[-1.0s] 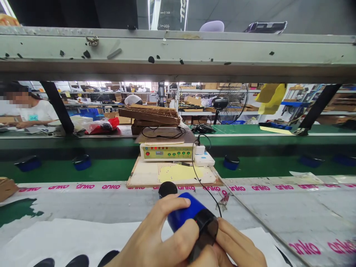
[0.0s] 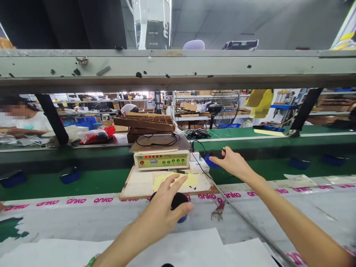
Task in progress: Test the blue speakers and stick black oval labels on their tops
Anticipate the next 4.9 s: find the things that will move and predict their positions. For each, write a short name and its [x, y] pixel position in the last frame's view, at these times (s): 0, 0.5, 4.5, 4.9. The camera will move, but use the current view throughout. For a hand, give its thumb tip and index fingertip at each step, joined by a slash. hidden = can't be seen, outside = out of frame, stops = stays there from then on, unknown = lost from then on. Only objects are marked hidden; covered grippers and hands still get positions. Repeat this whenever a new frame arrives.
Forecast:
blue speaker with black top: [179, 207] hidden hidden [171, 200]
blue speaker with black top: [214, 159] [167, 212] [192, 208] [194, 203]
blue speaker with black top: [299, 163] [299, 163] [285, 161] [257, 139]
left hand: [192, 206]/[185, 175] [158, 182]/[176, 185] [192, 215]/[196, 193] [204, 216]/[200, 186]
right hand: [209, 158]/[216, 158] [209, 216]/[208, 234] [260, 147]/[261, 143] [252, 135]/[257, 141]

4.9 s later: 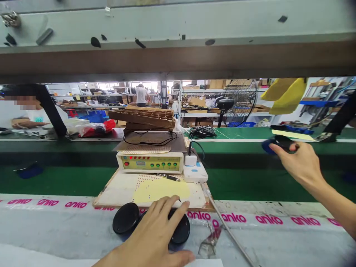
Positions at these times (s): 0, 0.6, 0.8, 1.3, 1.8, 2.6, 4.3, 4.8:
blue speaker with black top: [178, 228] [159, 255] [159, 255] [159, 255] [159, 255] [159, 255] [159, 255] [158, 261]
blue speaker with black top: [278, 145] outside outside outside outside outside [96, 224] [96, 224]
black test cable with plug: hidden [207, 264] outside [175, 253] [189, 264] outside [308, 258] [308, 258]
left hand: [186, 253]/[188, 205] [60, 257]/[127, 266] [35, 252]/outside unknown

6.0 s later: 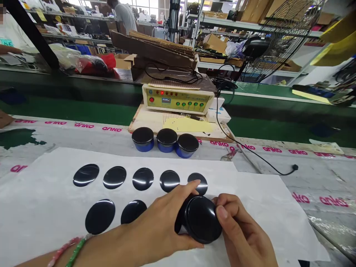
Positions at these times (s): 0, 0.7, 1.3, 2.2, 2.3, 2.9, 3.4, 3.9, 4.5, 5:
blue speaker with black top: [187, 145] [187, 145] [187, 145] [187, 145] [187, 145] [187, 145] [187, 145] [187, 145] [187, 145] [207, 146]
blue speaker with black top: [197, 219] [197, 218] [198, 217] [203, 231] [178, 198] [142, 184] [153, 187] [154, 192] [110, 91] [99, 95]
black oval label: [203, 220] [201, 219] [201, 219] [207, 228] [179, 193] [142, 181] [153, 185] [154, 191] [109, 83] [98, 91]
left hand: [203, 249]/[199, 183] [205, 246]/[200, 186] [200, 243]/[201, 185] [194, 243]/[210, 194] [177, 213]/[188, 175] [130, 192]/[149, 170] [135, 196]/[153, 182] [150, 208]/[160, 178] [136, 99]/[133, 89] [211, 160]/[212, 134]
right hand: [219, 207]/[216, 217] [216, 210]/[221, 228] [217, 207]/[223, 229] [207, 237]/[208, 192] [217, 232]/[213, 191] [206, 185]/[187, 183] [204, 184]/[189, 183] [203, 182]/[188, 181] [202, 189]/[183, 184] [200, 191]/[183, 185]

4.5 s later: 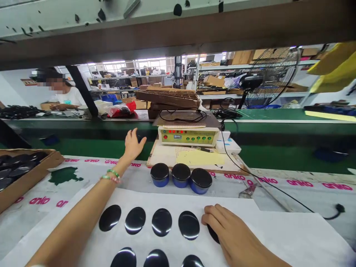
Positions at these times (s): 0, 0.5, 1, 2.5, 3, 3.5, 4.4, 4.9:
blue speaker with black top: [201, 181] [222, 181] [197, 205] [188, 227] [191, 247] [192, 249] [196, 247] [175, 204]
blue speaker with black top: [137, 138] [118, 145] stops
black oval label: [138, 134] [117, 142] stops
black oval label: [214, 231] [214, 231] [214, 231] hidden [203, 252] [194, 249] [197, 246] [159, 164]
left hand: [154, 139]/[152, 132] [227, 198]/[224, 170] [203, 216]/[202, 189] [181, 239]/[190, 214] outside/[194, 214] outside/[196, 218] outside/[199, 218] [177, 203]/[189, 186]

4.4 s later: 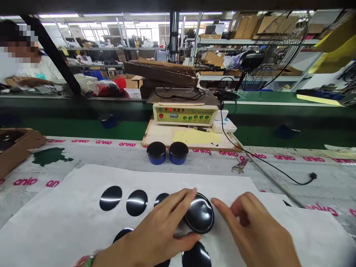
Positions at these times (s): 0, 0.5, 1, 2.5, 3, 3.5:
blue speaker with black top: [197, 214] [187, 179] [140, 116] [129, 114] stops
blue speaker with black top: [288, 131] [288, 131] [288, 131] [187, 193] [188, 202] [195, 203]
black test cable with plug: [313, 177] [313, 177] [313, 177] [328, 166] [219, 204] [221, 202]
black oval label: [199, 213] [157, 142] [139, 113] [128, 110] stops
left hand: [192, 233]/[197, 189] [176, 177]/[188, 161] [147, 113]/[139, 109] [197, 175]/[207, 184] [184, 179]/[198, 183] [215, 225]/[204, 182]

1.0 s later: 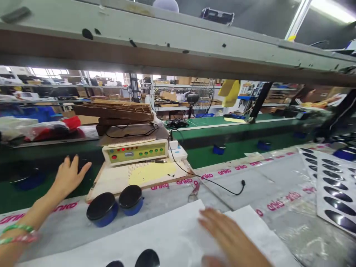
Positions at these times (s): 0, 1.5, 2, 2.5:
blue speaker with black top: [80, 168] [35, 187] stops
blue speaker with black top: [219, 149] [145, 251] [146, 266] outside
black test cable with plug: [243, 183] [243, 175] [159, 265] [172, 254]
black oval label: [80, 163] [35, 181] stops
left hand: [94, 160]/[86, 156] [131, 235]/[149, 239] [114, 249]/[143, 240] outside/[141, 240]
right hand: [204, 254]/[194, 225] [241, 169]/[243, 173] outside [166, 264]/outside

